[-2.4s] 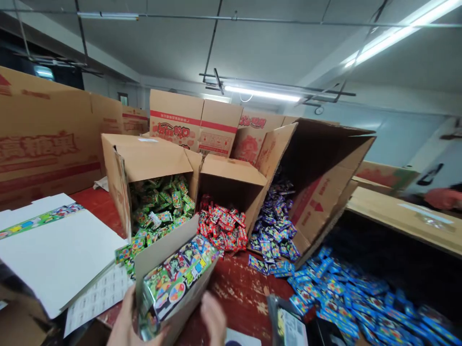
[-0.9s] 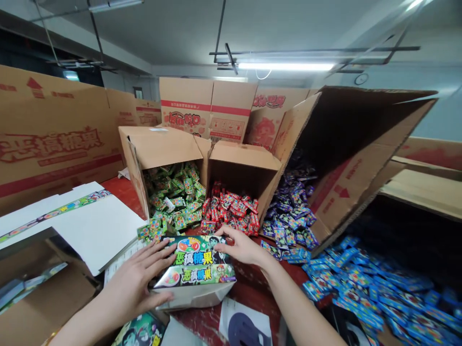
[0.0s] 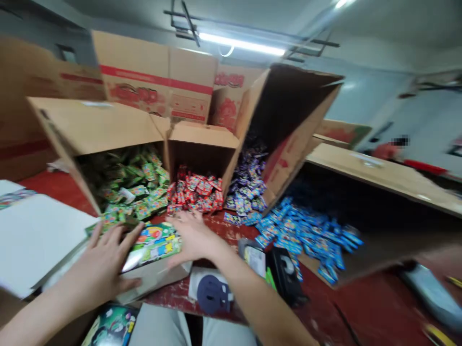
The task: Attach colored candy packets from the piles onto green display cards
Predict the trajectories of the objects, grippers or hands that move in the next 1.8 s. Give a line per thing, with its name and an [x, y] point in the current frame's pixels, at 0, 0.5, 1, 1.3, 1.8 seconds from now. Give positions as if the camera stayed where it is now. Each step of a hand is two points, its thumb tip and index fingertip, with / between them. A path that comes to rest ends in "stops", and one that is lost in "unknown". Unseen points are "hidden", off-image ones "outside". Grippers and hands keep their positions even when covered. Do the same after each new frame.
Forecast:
colorful candy display box: [148, 258] [148, 251] [148, 243] stops
right hand: [158, 274]/[158, 220] [230, 257]/[235, 244] [261, 279]/[254, 285] [252, 302]/[247, 311] [246, 264]/[230, 251]

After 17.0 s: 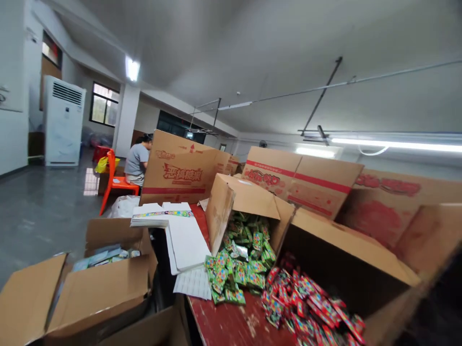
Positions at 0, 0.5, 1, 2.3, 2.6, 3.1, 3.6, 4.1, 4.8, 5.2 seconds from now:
white sticker sheet: hidden outside outside outside outside outside outside [228, 333] hidden hidden

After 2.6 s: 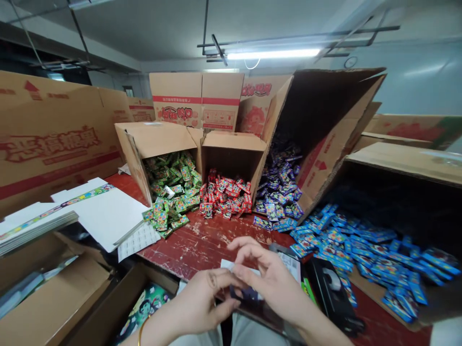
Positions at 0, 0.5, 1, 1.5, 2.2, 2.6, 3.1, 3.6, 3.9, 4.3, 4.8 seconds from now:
white sticker sheet: [235, 267] [235, 267] [235, 267] [204, 237] hidden outside outside [280, 336] outside [267, 340] [262, 332]
purple slotted plastic disc: [247, 292] [238, 294] [231, 296] [251, 271] [230, 265] stops
left hand: [236, 305]/[249, 295] [227, 305]/[235, 306] [214, 282]/[217, 255] [190, 253]/[189, 252] [163, 278]/[151, 247] unknown
right hand: [231, 266]/[234, 269] [212, 289]/[217, 265] [234, 312]/[231, 279] [255, 285]/[262, 262] [220, 308]/[224, 265] outside outside/[296, 316] outside/[291, 334] [265, 308]/[277, 279] [268, 301]/[278, 260] [272, 280]/[273, 259]

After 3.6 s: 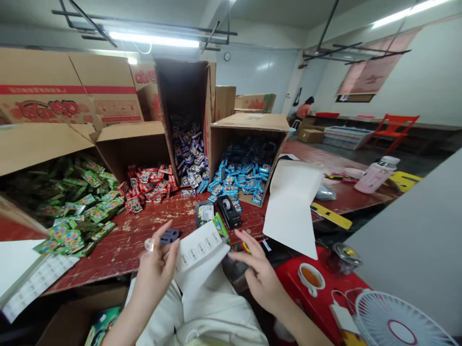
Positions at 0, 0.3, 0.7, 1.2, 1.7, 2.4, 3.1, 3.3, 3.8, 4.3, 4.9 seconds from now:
white sticker sheet: [201, 254] [199, 266] [193, 260] [190, 257] [193, 257] [189, 263] [191, 243] [192, 241] [193, 241] [195, 249] [188, 271]
left hand: [181, 244]/[169, 224] [190, 254]/[182, 226] [182, 247]/[172, 222] [189, 251]/[173, 213] [180, 237]/[165, 212] [168, 236]/[152, 212] unknown
right hand: [243, 266]/[231, 255] [212, 252]/[217, 229] [211, 245]/[213, 215] [210, 230]/[209, 216] [209, 230]/[210, 231] [212, 225]/[213, 233] [216, 238]/[217, 235] [214, 236]/[215, 231] [213, 229]/[211, 227] [217, 236]/[217, 240] [201, 254]/[208, 263]

